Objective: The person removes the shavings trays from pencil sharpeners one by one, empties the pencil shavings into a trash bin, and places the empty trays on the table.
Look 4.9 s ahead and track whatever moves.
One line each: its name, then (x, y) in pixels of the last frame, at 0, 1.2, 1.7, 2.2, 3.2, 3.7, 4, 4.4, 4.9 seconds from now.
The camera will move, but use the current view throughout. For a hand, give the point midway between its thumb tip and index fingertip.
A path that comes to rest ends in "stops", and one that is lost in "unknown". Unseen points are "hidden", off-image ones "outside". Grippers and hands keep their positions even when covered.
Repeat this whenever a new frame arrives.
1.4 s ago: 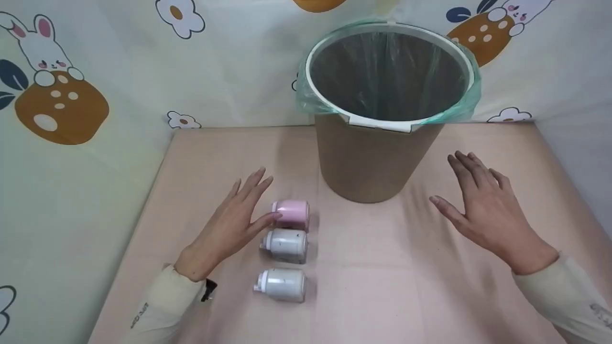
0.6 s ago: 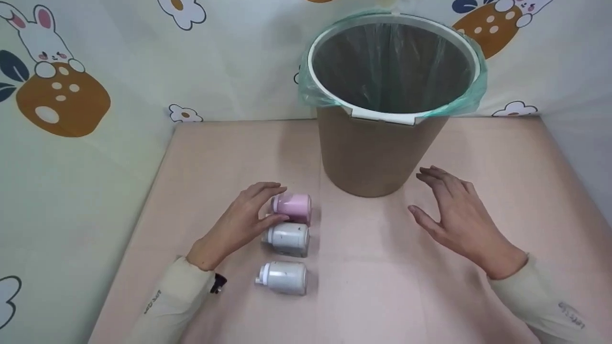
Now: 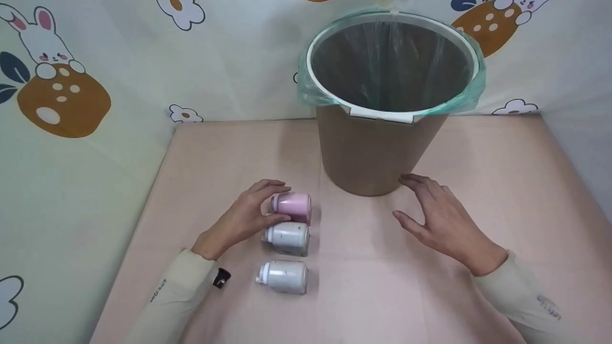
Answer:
pink pencil sharpener: (293, 207) (293, 207) (292, 205) (295, 197) (312, 203) (324, 211) (327, 214) (333, 219) (337, 220)
left hand: (286, 208) (290, 207) (290, 207) (296, 200) (312, 205) (324, 214) (327, 217) (334, 222) (338, 223)
right hand: (396, 199) (366, 210) (359, 214) (357, 214) (345, 216) (346, 220) (344, 222) (340, 226) (341, 233)

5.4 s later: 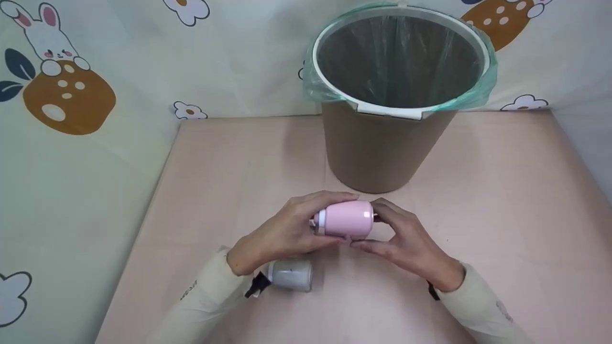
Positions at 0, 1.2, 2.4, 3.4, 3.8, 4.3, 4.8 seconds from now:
pink pencil sharpener: (347, 220) (346, 220) (331, 213) (311, 198) (300, 191) (292, 185) (288, 183)
clear pink shavings tray: hidden (370, 232) (372, 221) (393, 209) (400, 205) (410, 203) (418, 194)
left hand: (347, 224) (346, 224) (331, 218) (313, 203) (301, 194) (294, 189) (289, 187)
right hand: (349, 232) (357, 232) (373, 228) (396, 216) (403, 214) (414, 213) (426, 205)

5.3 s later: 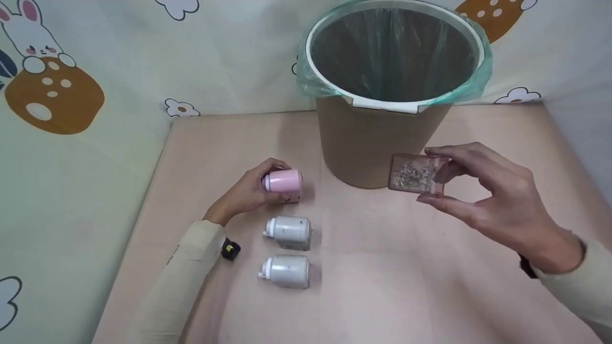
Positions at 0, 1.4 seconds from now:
clear pink shavings tray: (417, 175) (410, 95)
right hand: (421, 181) (420, 106)

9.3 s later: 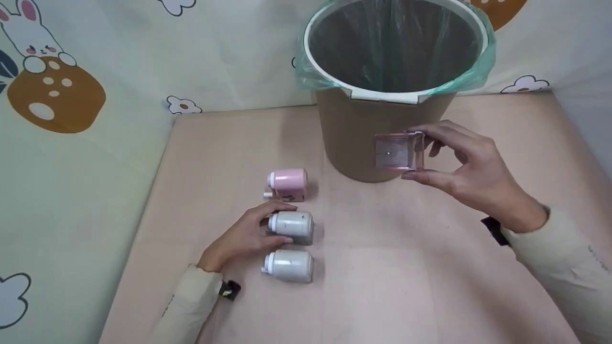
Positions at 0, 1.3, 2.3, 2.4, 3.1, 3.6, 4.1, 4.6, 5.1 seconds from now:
clear pink shavings tray: (399, 151) (381, 178) (375, 189) stops
right hand: (403, 156) (385, 185) (379, 194) (379, 194) (375, 197) (378, 197) (377, 197) (380, 198) (388, 203)

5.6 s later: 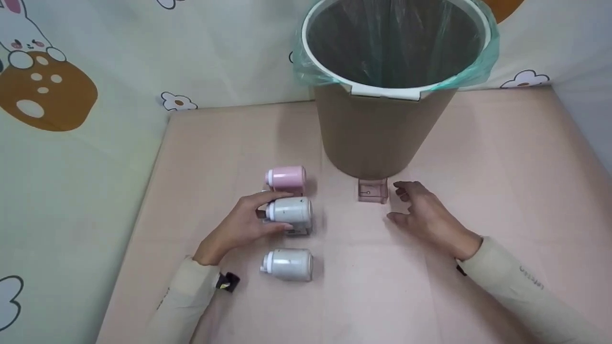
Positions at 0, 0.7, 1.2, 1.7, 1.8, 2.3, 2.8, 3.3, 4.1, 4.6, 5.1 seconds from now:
white pencil sharpener: (291, 213) (296, 211) (306, 216) (313, 216) (317, 217) (322, 223) (327, 225) (334, 230) (343, 236) stops
left hand: (290, 217) (296, 215) (304, 220) (311, 221) (313, 222) (319, 227) (324, 231) (331, 234) (339, 239) stops
right hand: (390, 203) (383, 209) (376, 217) (366, 222) (365, 223) (363, 229) (355, 236) (350, 242) (350, 244) (351, 244) (352, 248)

